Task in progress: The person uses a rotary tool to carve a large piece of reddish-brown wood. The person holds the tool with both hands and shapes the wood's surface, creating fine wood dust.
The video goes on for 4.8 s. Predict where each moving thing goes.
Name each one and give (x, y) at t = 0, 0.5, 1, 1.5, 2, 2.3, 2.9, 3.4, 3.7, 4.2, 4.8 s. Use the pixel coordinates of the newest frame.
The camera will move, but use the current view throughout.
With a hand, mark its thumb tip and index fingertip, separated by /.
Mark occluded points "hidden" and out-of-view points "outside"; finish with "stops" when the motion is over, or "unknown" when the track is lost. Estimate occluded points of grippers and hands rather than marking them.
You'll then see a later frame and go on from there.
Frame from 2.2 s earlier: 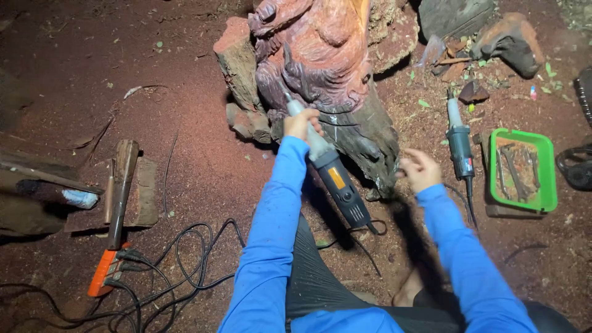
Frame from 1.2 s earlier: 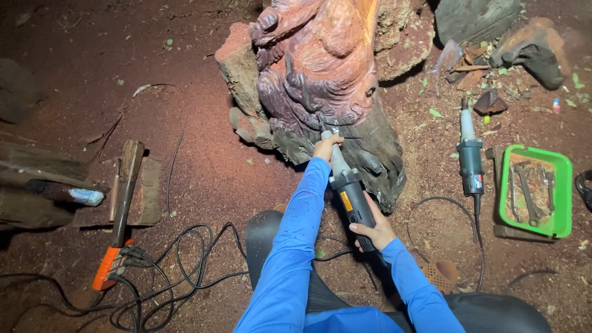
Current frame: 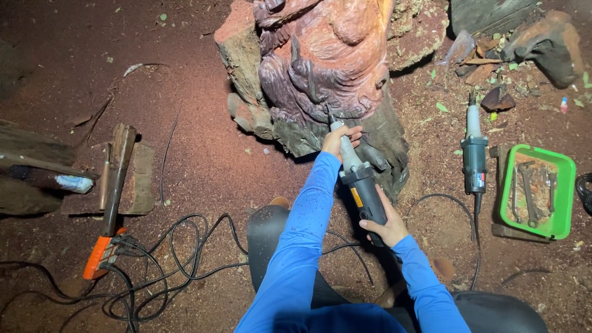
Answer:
black and grey rotary tool with orange label: (359, 179) (360, 180) (353, 178) (353, 182) (353, 182) (354, 175) (350, 176) (348, 176) (347, 176) (348, 176) (338, 193)
left hand: (353, 131)/(355, 128) (353, 132)/(356, 130) (353, 131)/(352, 132) (356, 134)/(353, 132) (359, 135)/(347, 132) (355, 129)/(343, 127) (351, 130)/(341, 130) (351, 132)/(340, 131) (348, 131)/(342, 129) (350, 133)/(341, 130) (348, 153)/(344, 150)
right hand: (358, 223)/(374, 184) (358, 224)/(374, 185) (351, 220)/(366, 184) (350, 223)/(366, 188) (351, 224)/(361, 194) (351, 218)/(359, 206) (348, 222)/(356, 208) (345, 220)/(352, 206) (344, 220)/(352, 203) (344, 223)/(352, 208) (326, 238)/(334, 223)

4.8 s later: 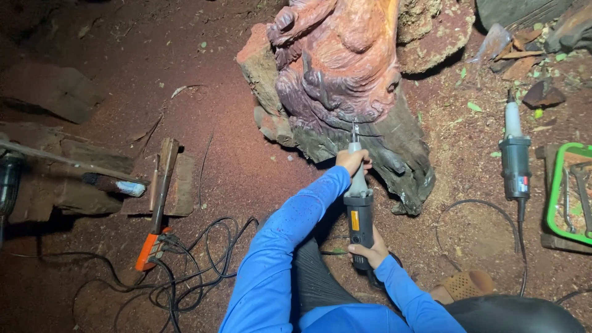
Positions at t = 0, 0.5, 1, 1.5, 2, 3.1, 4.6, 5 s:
black and grey rotary tool with orange label: (359, 201) (339, 189) (331, 184) (331, 180) (329, 179) (332, 185) stops
left hand: (369, 159)/(367, 157) (332, 148)/(330, 151) (328, 145)/(327, 148) (326, 142)/(324, 144) (326, 143)/(322, 145) (332, 146)/(324, 145) (335, 143)/(328, 141) (334, 145)/(329, 144)
right hand: (345, 245)/(355, 231) (340, 221)/(346, 218) (329, 216)/(339, 215) (327, 211)/(337, 208) (325, 211)/(335, 210) (326, 216)/(334, 211) (326, 211)/(338, 207) (327, 212)/(338, 210)

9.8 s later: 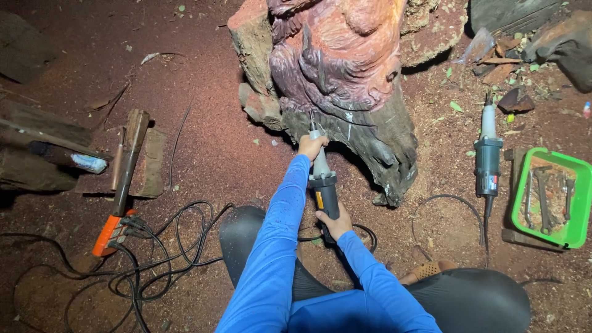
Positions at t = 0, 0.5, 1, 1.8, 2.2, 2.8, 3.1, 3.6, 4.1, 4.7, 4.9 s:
black and grey rotary tool with orange label: (323, 183) (322, 183) (324, 183) (325, 180) (323, 179) (324, 185) (321, 184) (375, 205) (401, 195) (371, 198) (382, 203)
left hand: (326, 143)/(324, 142) (327, 144)/(322, 144) (331, 142)/(325, 142) (328, 140)/(325, 139) (329, 141)/(323, 139) (335, 140)/(331, 135) (336, 136)/(331, 134) (407, 159)/(404, 160) (426, 143)/(418, 143) (402, 156)/(392, 153) (415, 167)/(406, 161)
right hand: (318, 210)/(329, 207) (314, 212)/(326, 209) (320, 209)/(329, 208) (320, 208)/(331, 206) (320, 207)/(331, 205) (325, 210)/(321, 212) (328, 214)/(310, 226) (365, 238)/(344, 222) (402, 249)/(372, 229) (354, 244)/(360, 226) (355, 241)/(364, 231)

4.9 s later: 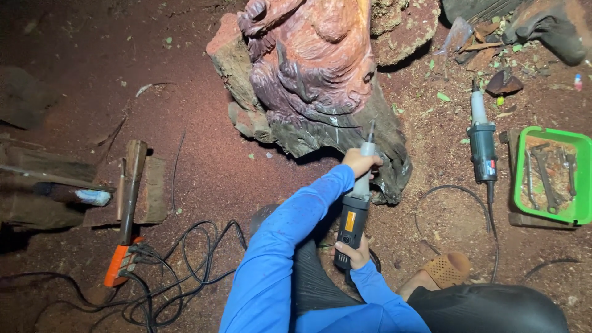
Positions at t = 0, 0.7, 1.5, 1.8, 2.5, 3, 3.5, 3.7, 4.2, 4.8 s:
black and grey rotary tool with orange label: (357, 203) (361, 195) (358, 198) (354, 198) (353, 199) (350, 198) (347, 198) (347, 198) (342, 198) (341, 199)
left hand: (382, 165)/(376, 159) (376, 154)/(370, 150) (368, 156)/(362, 153) (364, 156)/(361, 155) (358, 155)/(355, 156) (354, 154)/(356, 153) (350, 155)/(353, 154) (351, 153)/(352, 154) (343, 153)/(344, 154) (342, 157)/(348, 153)

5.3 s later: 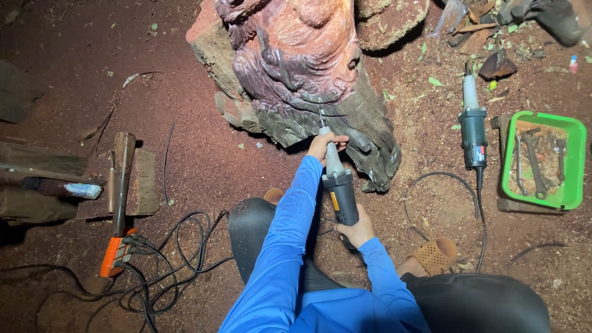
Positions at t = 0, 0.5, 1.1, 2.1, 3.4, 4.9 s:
black and grey rotary tool with orange label: (339, 183) (341, 182) (341, 183) (342, 184) (328, 186) (319, 178)
left hand: (338, 139)/(345, 138) (344, 139)/(348, 137) (343, 140)/(348, 136) (344, 141)/(348, 141) (323, 146)/(324, 147) (318, 137)/(308, 136)
right hand: (335, 225)/(346, 210) (335, 226)/(346, 211) (335, 226)/(345, 212) (337, 225)/(349, 209) (329, 228)/(338, 210) (316, 223)/(322, 209)

